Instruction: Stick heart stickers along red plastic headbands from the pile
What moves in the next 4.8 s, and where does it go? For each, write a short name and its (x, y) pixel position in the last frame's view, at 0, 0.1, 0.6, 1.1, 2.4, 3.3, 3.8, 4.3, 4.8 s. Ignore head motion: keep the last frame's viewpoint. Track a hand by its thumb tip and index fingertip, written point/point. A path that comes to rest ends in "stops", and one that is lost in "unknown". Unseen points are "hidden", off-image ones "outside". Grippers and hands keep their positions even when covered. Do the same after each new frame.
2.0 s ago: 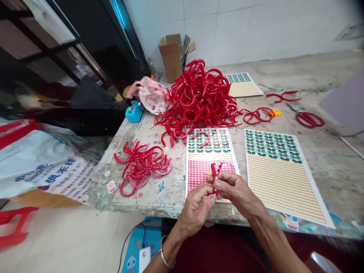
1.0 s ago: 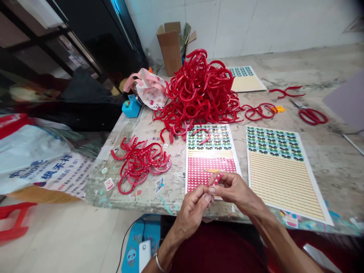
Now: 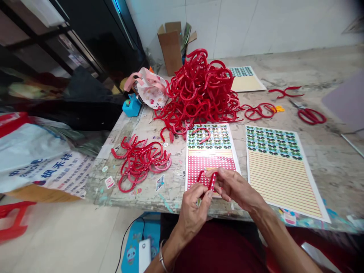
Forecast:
red plastic headband: (205, 130) (205, 130) (205, 130) (205, 130) (205, 130) (185, 144) stops
small yellow craft knife: (213, 170) (213, 170) hidden hidden hidden (196, 156) (194, 155) (192, 155) (202, 148)
left hand: (212, 193)/(217, 200) (213, 193)/(218, 199) (212, 195)/(218, 193) (208, 193)/(215, 191) (189, 154)/(193, 151) (185, 159)/(185, 161) (186, 158)/(186, 159) stops
right hand: (220, 168)/(207, 177) (215, 172)/(207, 179) (209, 171)/(202, 172) (205, 164)/(201, 174) (210, 166)/(210, 167) (202, 156)/(200, 158) (195, 154)/(196, 156) (194, 154)/(195, 157) (198, 149)/(201, 150)

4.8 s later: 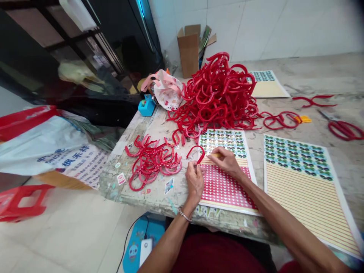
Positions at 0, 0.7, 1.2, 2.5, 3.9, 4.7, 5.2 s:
red plastic headband: (199, 148) (228, 138) (225, 138) (231, 157) (230, 160) (230, 159) (230, 162)
small yellow craft knife: (217, 155) (251, 156) (253, 166) (239, 179) stops
heart sticker strip: hidden (235, 162) (234, 168) (237, 154) stops
left hand: (199, 165)/(199, 165) (222, 159)/(222, 160) (221, 158)/(222, 159) (231, 177)/(232, 175) stops
right hand: (211, 156)/(214, 157) (240, 160)/(242, 161) (241, 169)/(246, 165) (236, 160)/(235, 164) (233, 159)/(236, 167) (232, 160)/(235, 166) (230, 162)/(233, 165)

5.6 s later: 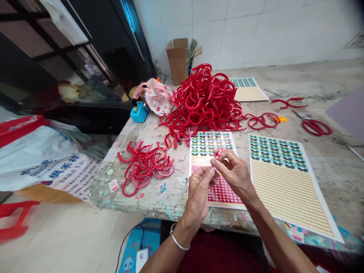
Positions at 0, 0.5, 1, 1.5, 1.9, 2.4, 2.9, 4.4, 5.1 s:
red plastic headband: (216, 160) (214, 164) (211, 167) (210, 171) (212, 174) (211, 175) (218, 184) (216, 186) (214, 182)
heart sticker strip: (219, 155) (231, 158) (221, 158) (224, 158) (225, 162) (224, 166) (220, 174) (220, 182) hidden
left hand: (215, 170)/(216, 173) (216, 175)/(215, 182) (214, 178)/(215, 186) (215, 184)/(218, 188) (219, 188)/(220, 194) (216, 187)/(216, 200) (214, 195)/(221, 202) (214, 200)/(221, 194) (212, 197)/(216, 195)
right hand: (214, 161)/(218, 164) (220, 167)/(219, 171) (217, 166)/(216, 162) (216, 172)/(216, 172) (218, 173)/(218, 169) (216, 176)/(213, 175) (213, 188)/(212, 166) (213, 194)/(215, 166) (227, 181)/(223, 178)

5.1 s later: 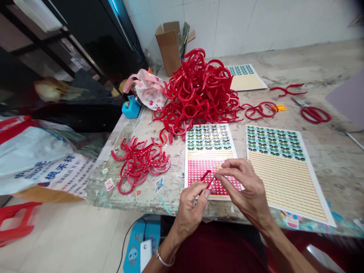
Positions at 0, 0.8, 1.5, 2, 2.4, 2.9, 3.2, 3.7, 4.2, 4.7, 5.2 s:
red plastic headband: (209, 177) (214, 177) (212, 175) (211, 176) (215, 174) (218, 176) (218, 176) (219, 175) (215, 173) (211, 175) (211, 176)
left hand: (208, 192)/(212, 190) (211, 188)/(217, 192) (209, 188)/(220, 187) (210, 192)/(217, 189) (213, 194)/(220, 185) (218, 193)/(225, 191) (217, 191)/(223, 186) (217, 189)/(222, 180) (213, 185)/(219, 192) (211, 185)/(218, 190) (212, 192)/(217, 196)
right hand: (222, 176)/(218, 173) (226, 179)/(224, 176) (211, 181)/(214, 170) (212, 181)/(215, 173) (219, 178)/(220, 178) (221, 176)/(223, 181) (223, 177)/(224, 180) (225, 181)/(225, 183) (218, 174)/(219, 177) (214, 179)/(216, 163) (217, 173)/(214, 175)

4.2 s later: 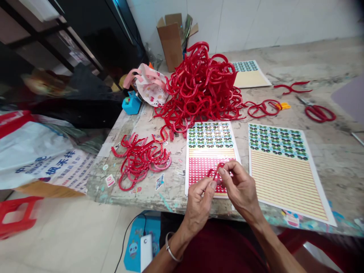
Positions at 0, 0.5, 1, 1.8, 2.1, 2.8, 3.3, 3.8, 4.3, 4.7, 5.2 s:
red plastic headband: (217, 171) (213, 173) (213, 174) (135, 152) hidden hidden hidden hidden hidden hidden hidden
red plastic headband: hidden hidden hidden (177, 129) (196, 141) (187, 148) (188, 143) (187, 142) (188, 142) stops
small yellow craft knife: (226, 166) (226, 166) (226, 166) (226, 166) (226, 166) (222, 166) (204, 159) (199, 157) (195, 154) (201, 155) (215, 148)
left hand: (215, 183)/(220, 190) (213, 183)/(220, 188) (213, 190)/(219, 194) (147, 156)/(146, 150) (172, 154)/(177, 150) (185, 163)/(185, 163) (186, 158)/(188, 157) stops
right hand: (220, 172)/(221, 175) (217, 177)/(218, 161) (219, 171)/(216, 173) (178, 131)/(177, 133) (202, 140)/(199, 143) (220, 158)/(216, 153) (209, 159)/(205, 160) (195, 155)/(196, 157) (192, 158)/(194, 157) (196, 156)/(199, 157) (278, 116)/(274, 123)

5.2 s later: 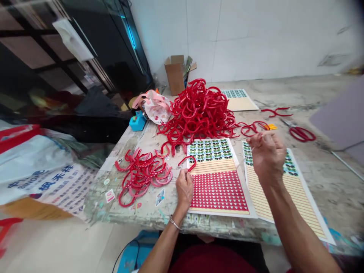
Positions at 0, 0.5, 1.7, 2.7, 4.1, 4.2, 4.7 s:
red plastic headband: (191, 159) (218, 141) (213, 145) (206, 167) (205, 169) stops
small yellow craft knife: (213, 163) (233, 152) hidden (220, 185) hidden hidden hidden
heart sticker strip: (241, 162) (220, 157) (210, 166) (213, 163) (214, 162) (212, 165) (229, 157)
left hand: (189, 174)/(191, 173) (213, 153)/(214, 154) (208, 162)/(210, 163) (208, 179)/(209, 180) (208, 179)/(209, 183) (208, 179)/(209, 184) (209, 181)/(211, 188)
right hand: (260, 137)/(258, 142) (223, 153)/(227, 155) (223, 167)/(216, 165) (212, 170)/(209, 167) (209, 173)/(206, 170) (209, 172)/(206, 173) (213, 170)/(208, 172)

